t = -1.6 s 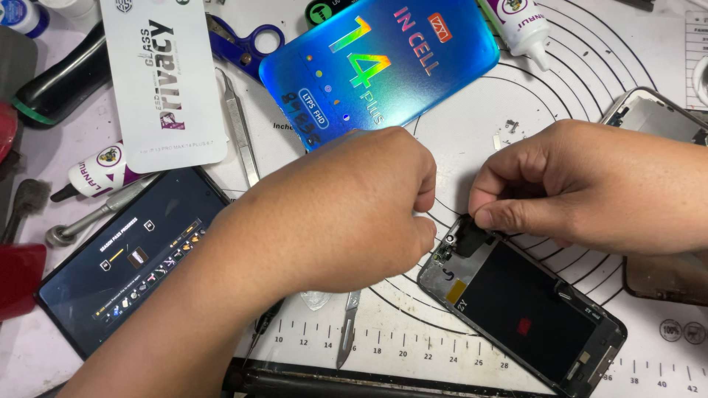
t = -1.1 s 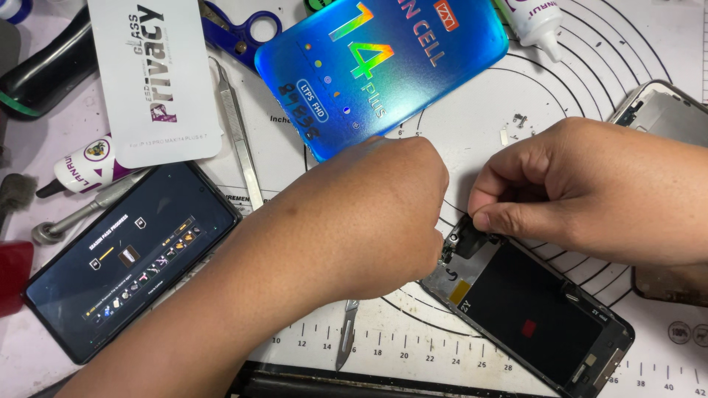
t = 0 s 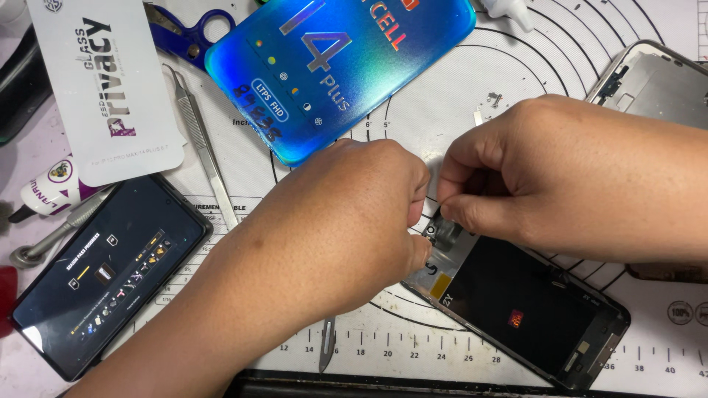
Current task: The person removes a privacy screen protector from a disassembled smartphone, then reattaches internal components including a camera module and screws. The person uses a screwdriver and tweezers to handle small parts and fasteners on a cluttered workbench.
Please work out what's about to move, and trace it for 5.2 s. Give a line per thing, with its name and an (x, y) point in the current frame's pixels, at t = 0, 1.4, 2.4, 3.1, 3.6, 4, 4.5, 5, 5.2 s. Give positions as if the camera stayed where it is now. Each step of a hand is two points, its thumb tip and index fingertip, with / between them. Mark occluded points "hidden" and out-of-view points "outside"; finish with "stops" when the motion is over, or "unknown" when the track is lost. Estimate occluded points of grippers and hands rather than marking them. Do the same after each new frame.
small black sensor flex module: (441, 229) (444, 229) (445, 229) (449, 227) (452, 229) (452, 230) (454, 229) stops
steel scalpel: (327, 341) (327, 341) (374, 327) (379, 335) stops
left hand: (417, 257)/(397, 237) (406, 233)/(396, 240) (415, 238)/(396, 234) (413, 234)/(393, 243) (422, 240)/(400, 241) (420, 236)/(392, 246) (425, 230)/(399, 232) (425, 235)/(397, 236) (433, 231)/(402, 238)
right hand: (461, 214)/(458, 213) (459, 216)/(468, 220) (465, 218)/(467, 210) (474, 221)/(475, 212) (469, 218)/(474, 208) (465, 217)/(473, 209) (502, 206)/(496, 174) (503, 302)/(465, 239) (501, 307)/(469, 246)

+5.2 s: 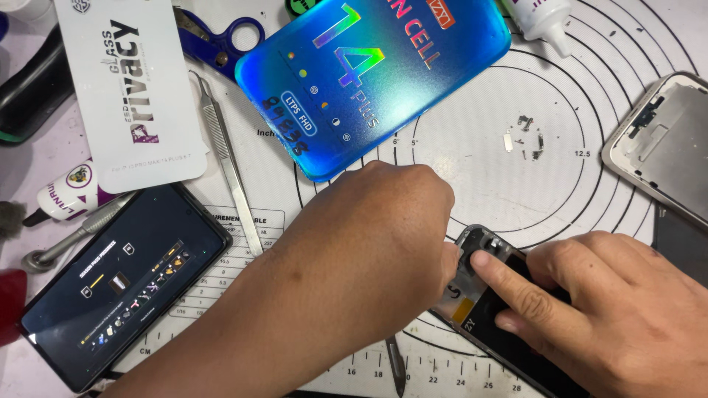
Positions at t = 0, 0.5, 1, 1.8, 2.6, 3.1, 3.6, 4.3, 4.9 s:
phone display panel: (520, 326) (515, 333) (513, 327) (511, 323) (506, 324) (504, 325) (504, 329) (511, 318) (506, 321)
small black sensor flex module: (470, 243) (471, 248) (483, 249) (501, 248) hidden hidden hidden (490, 253) (483, 251)
left hand: (448, 248)/(416, 253) (441, 261)/(411, 268) (444, 253)/(428, 253) (452, 256)/(438, 256) (445, 257)/(432, 257) (456, 259)/(437, 259) (455, 264)/(436, 260) (450, 265)/(430, 263) (440, 263)/(431, 258)
right hand: (509, 324)/(479, 262) (506, 331)/(479, 267) (512, 330)/(491, 266) (510, 332)/(492, 274) (506, 349)/(500, 282) (504, 356)/(500, 293) (506, 355)/(502, 299) (502, 351)/(493, 293) (503, 347)/(484, 280)

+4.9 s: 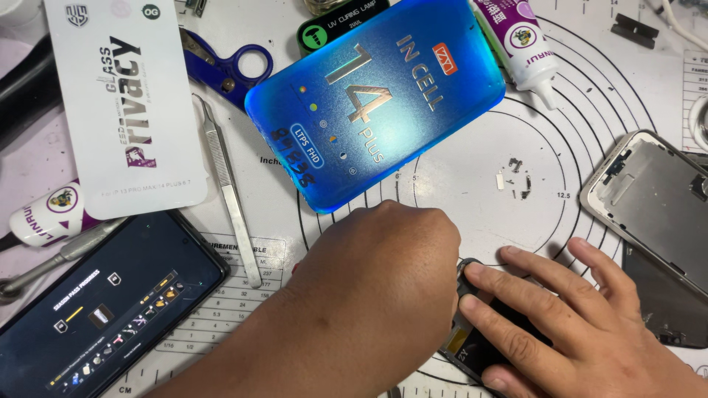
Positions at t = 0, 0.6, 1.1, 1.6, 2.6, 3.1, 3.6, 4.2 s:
phone display panel: (487, 343) (484, 337) (472, 333) (474, 331) (461, 287) (453, 284) (445, 279) (427, 279)
small black sensor flex module: (465, 275) (459, 273) (454, 265) (445, 266) (435, 234) hidden hidden hidden
left hand: (426, 287)/(417, 281) (431, 283)/(411, 274) (426, 279)/(405, 267) (435, 293)/(409, 272) (412, 250)/(402, 231) (415, 231)/(395, 223) (411, 229)/(395, 220) (391, 227)/(382, 221)
right hand: (483, 368)/(466, 302) (479, 367)/(465, 300) (466, 363)/(451, 291) (465, 361)/(442, 287) (450, 327)/(430, 259) (425, 330)/(424, 250) (421, 322)/(420, 245) (402, 326)/(409, 250)

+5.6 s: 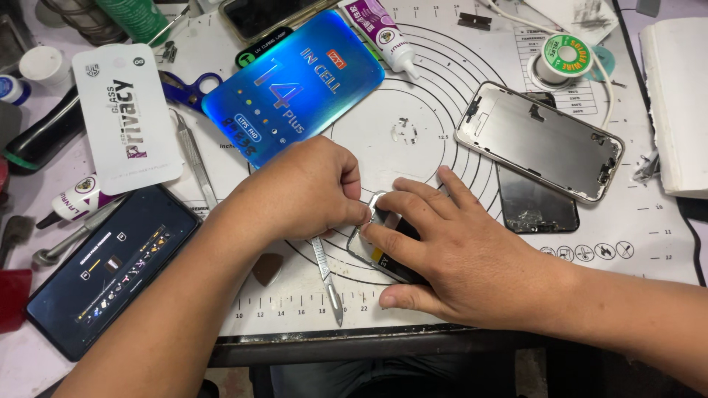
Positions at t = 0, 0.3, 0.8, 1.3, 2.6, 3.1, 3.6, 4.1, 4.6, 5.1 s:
phone display panel: (396, 249) (401, 248) (403, 251) (401, 256) (435, 258) stops
tiny metal bracket: (394, 130) (394, 130) (394, 130) (394, 130) (394, 130) (394, 130) (394, 130) (394, 130) (402, 133) (382, 156)
left hand: (366, 220)/(349, 207) (371, 218)/(351, 207) (367, 220)/(352, 211) (368, 240)/(338, 215) (346, 144)/(340, 146) (351, 146)/(345, 149) (347, 147)/(343, 148) (352, 161)/(347, 160) (351, 161)/(347, 162) (369, 159)/(374, 161)
right hand: (382, 304)/(370, 232) (388, 307)/(373, 231) (399, 303)/(389, 223) (388, 311)/(381, 223) (416, 143)/(418, 124) (423, 149)/(417, 138) (412, 145)/(428, 140) (424, 141)/(419, 133) (415, 144)/(416, 140) (393, 172)/(394, 159)

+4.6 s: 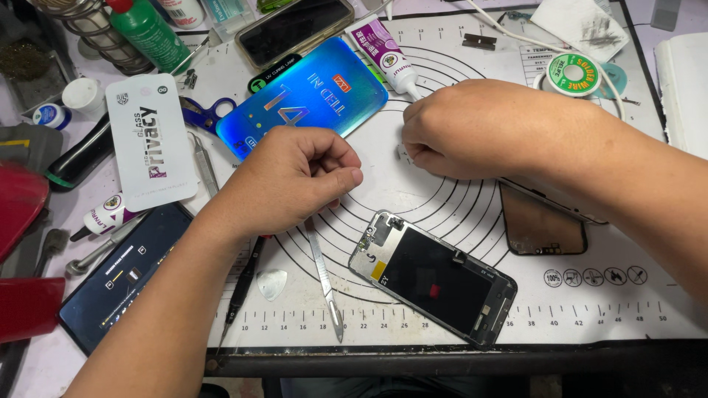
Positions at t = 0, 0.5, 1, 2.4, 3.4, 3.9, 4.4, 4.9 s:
tiny metal bracket: (406, 153) (382, 179) (378, 181) (374, 219) (381, 177) (389, 175) (398, 169) (366, 226)
left hand: (359, 177)/(356, 178) (376, 176)/(381, 177) (386, 196)/(379, 180) (372, 223)/(361, 200) (382, 172)/(376, 160) (381, 170)/(360, 157) (396, 188)/(393, 174) (361, 231)/(359, 224)
right hand: (425, 160)/(426, 155) (399, 188)/(401, 176) (394, 179)/(385, 160) (390, 219)/(388, 204) (392, 183)/(390, 163) (402, 180)/(389, 166) (410, 149)/(398, 166) (398, 222)/(386, 194)

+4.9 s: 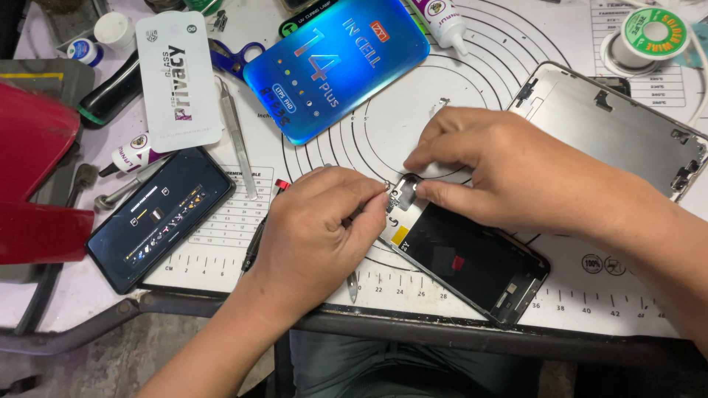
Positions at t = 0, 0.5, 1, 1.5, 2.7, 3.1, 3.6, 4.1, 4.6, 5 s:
tiny metal bracket: (391, 188) (385, 201) (385, 201) (382, 203) (381, 205) (380, 207) stops
left hand: (384, 198)/(382, 190) (381, 214)/(379, 206) (380, 214)/(377, 205) (377, 215)/(375, 206) (378, 218)/(373, 214) (379, 221)/(373, 217) (380, 223)/(372, 218) (380, 238)/(378, 222) (378, 254)/(378, 223) (370, 258)/(373, 228)
right hand: (423, 193)/(413, 163) (419, 224)/(398, 173) (416, 226)/(402, 177) (414, 228)/(401, 180) (410, 231)/(395, 182) (409, 231)/(394, 182) (408, 234)/(384, 208) (406, 234)/(381, 208) (411, 233)/(389, 206) (414, 234)/(391, 207)

